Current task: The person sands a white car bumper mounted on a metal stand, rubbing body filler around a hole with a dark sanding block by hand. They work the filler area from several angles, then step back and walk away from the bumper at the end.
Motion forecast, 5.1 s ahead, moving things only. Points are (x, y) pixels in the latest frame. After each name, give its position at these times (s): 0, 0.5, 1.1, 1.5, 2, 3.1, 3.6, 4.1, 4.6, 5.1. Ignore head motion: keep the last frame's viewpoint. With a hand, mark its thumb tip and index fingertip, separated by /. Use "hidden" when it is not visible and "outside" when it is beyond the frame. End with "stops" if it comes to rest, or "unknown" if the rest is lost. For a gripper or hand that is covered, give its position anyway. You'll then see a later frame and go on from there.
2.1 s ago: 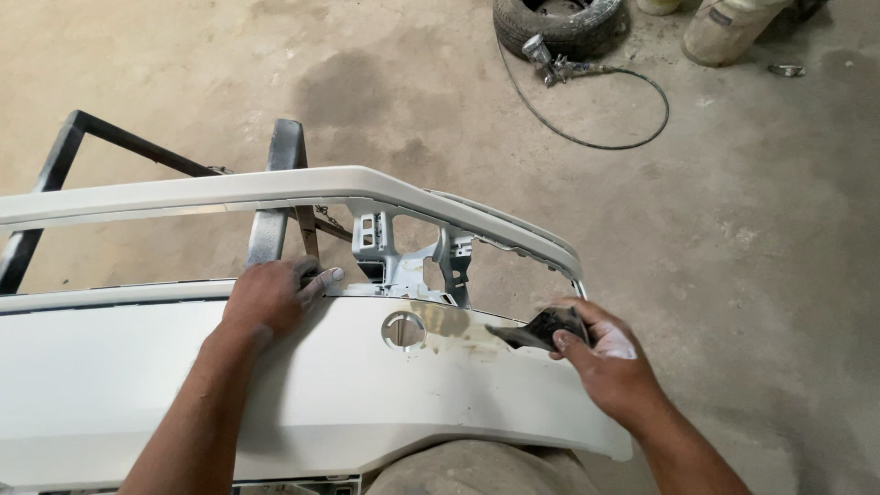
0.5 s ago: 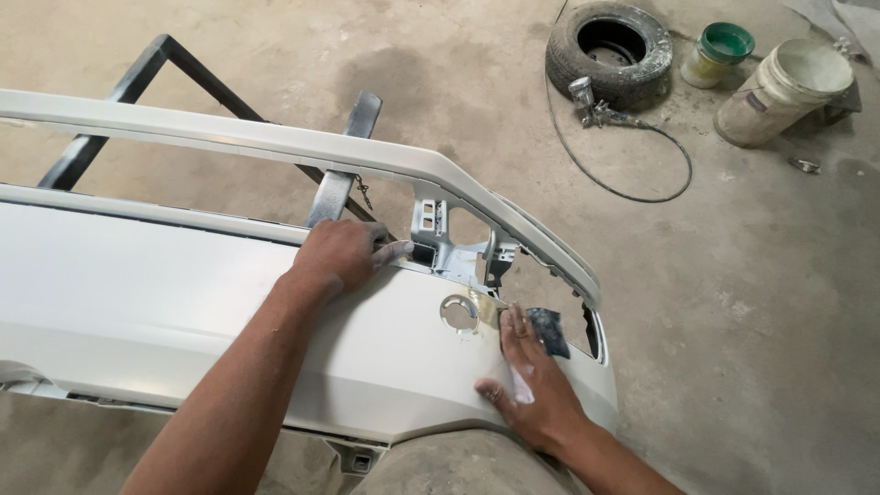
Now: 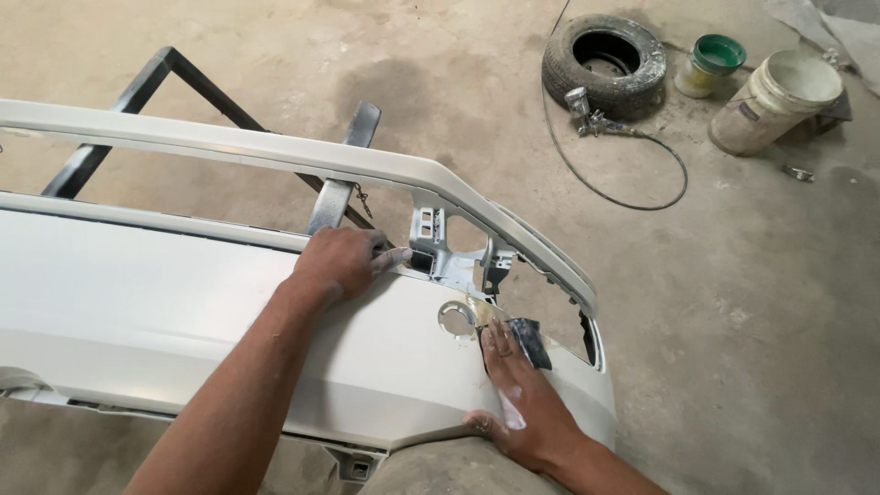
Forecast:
dark sanding block: (520, 344) (522, 338) (532, 334) (532, 325) (526, 320) (519, 316) (522, 315) (519, 325) stops
right hand: (468, 413)/(493, 330) (471, 411)/(493, 331) (464, 386)/(498, 315) (471, 381)/(501, 309) (472, 391)/(495, 312) (478, 392)/(488, 313) (478, 392)/(492, 314) (476, 411)/(490, 326) (480, 421)/(486, 332) (478, 421)/(484, 331)

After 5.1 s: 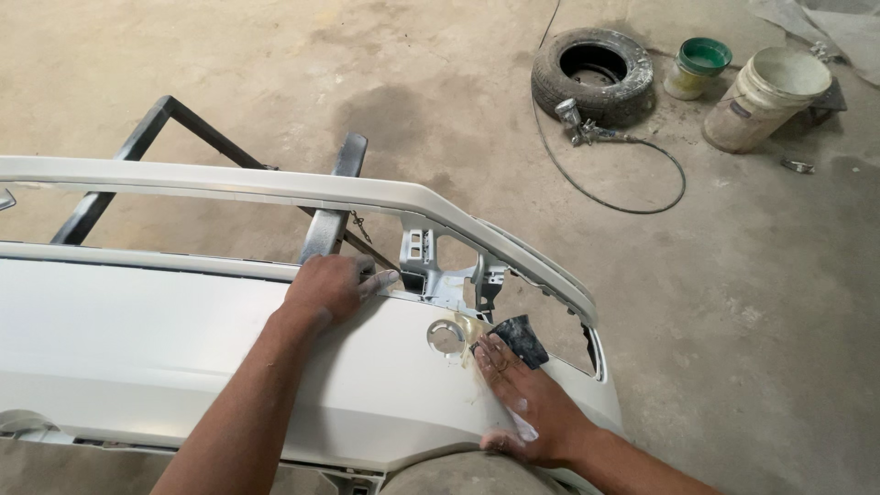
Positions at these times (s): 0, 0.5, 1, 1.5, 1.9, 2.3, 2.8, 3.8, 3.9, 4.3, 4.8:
dark sanding block: (513, 342) (512, 340) (514, 335) (522, 326) (523, 330) (524, 329) (522, 330) (556, 346) (550, 341) (560, 354) (543, 324)
right hand: (481, 438)/(483, 347) (483, 441)/(482, 349) (481, 426)/(480, 342) (478, 397)/(492, 322) (478, 403)/(493, 327) (483, 402)/(493, 323) (468, 395)/(489, 320) (470, 341)/(529, 294) (458, 342)/(520, 289) (475, 352)/(545, 299) (534, 343)/(538, 306)

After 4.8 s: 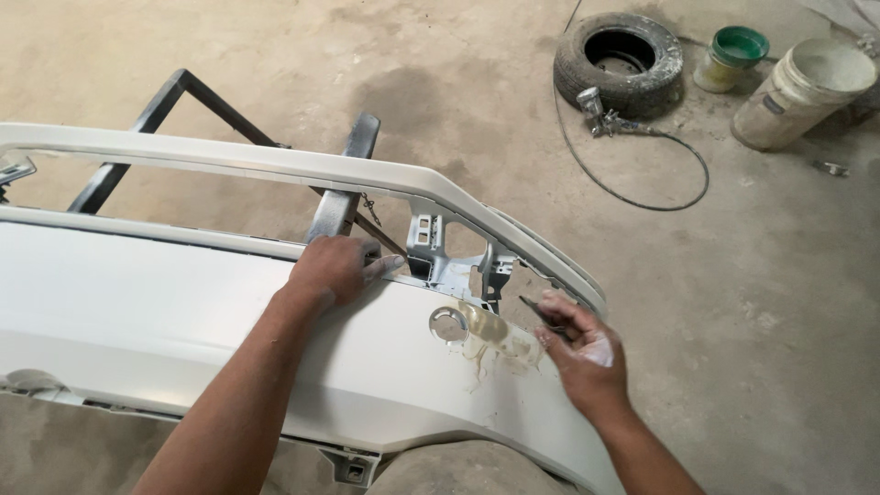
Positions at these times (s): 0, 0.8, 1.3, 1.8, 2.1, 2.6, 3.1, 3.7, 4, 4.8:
dark sanding block: (549, 318) (515, 315) (508, 307) (496, 303) (519, 317) (507, 312) (505, 319) (557, 336) (569, 300) (507, 286)
left hand: (397, 260)/(375, 259) (414, 262)/(387, 268) (416, 260)/(388, 269) (415, 262)/(390, 269) (415, 261)/(388, 267) (416, 259)/(391, 265) (416, 260)/(389, 266) (424, 259)/(395, 266) (428, 256)/(395, 266) (429, 254)/(407, 259)
right hand: (539, 336)/(545, 299) (504, 347)/(484, 311) (496, 343)/(479, 306) (480, 341)/(466, 300) (494, 343)/(493, 301) (460, 364)/(487, 291) (460, 384)/(472, 303) (539, 360)/(549, 300) (561, 324)/(562, 277) (495, 304)/(508, 289)

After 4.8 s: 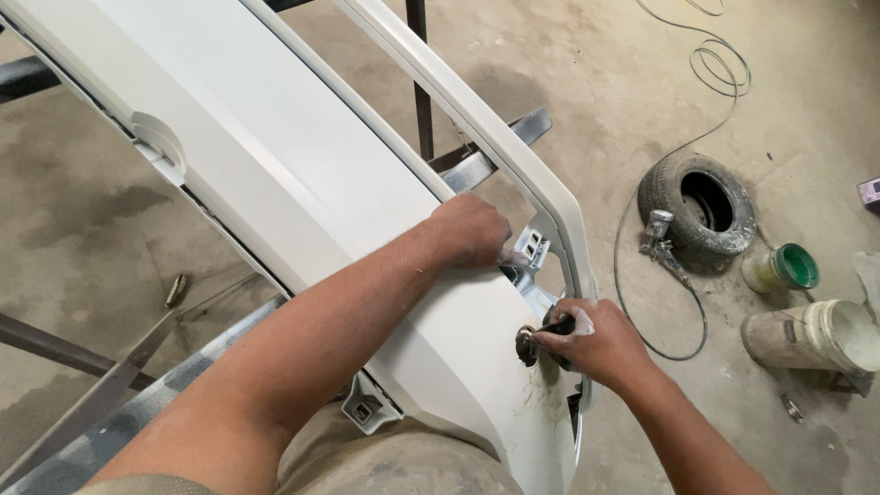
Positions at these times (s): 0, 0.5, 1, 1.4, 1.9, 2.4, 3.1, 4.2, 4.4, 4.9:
dark sanding block: (557, 334) (559, 336) (564, 369) (592, 367) (598, 308) (572, 352) (572, 376) (569, 417) (613, 388) (534, 388)
left hand: (513, 263)/(486, 252) (509, 260)/(488, 254) (513, 264)/(486, 253) (514, 265)/(487, 254) (517, 267)/(485, 254) (513, 267)/(482, 255) (513, 266)/(481, 253) (512, 269)/(470, 256) (509, 266)/(469, 254) (501, 265)/(462, 252)
right hand: (537, 342)/(554, 337) (543, 348)/(554, 340) (534, 358)/(545, 361) (573, 353)/(578, 357) (574, 335)/(556, 313) (560, 385)/(540, 346) (552, 410)/(539, 366) (578, 432)/(566, 426) (601, 388)/(624, 386) (513, 427)/(518, 374)

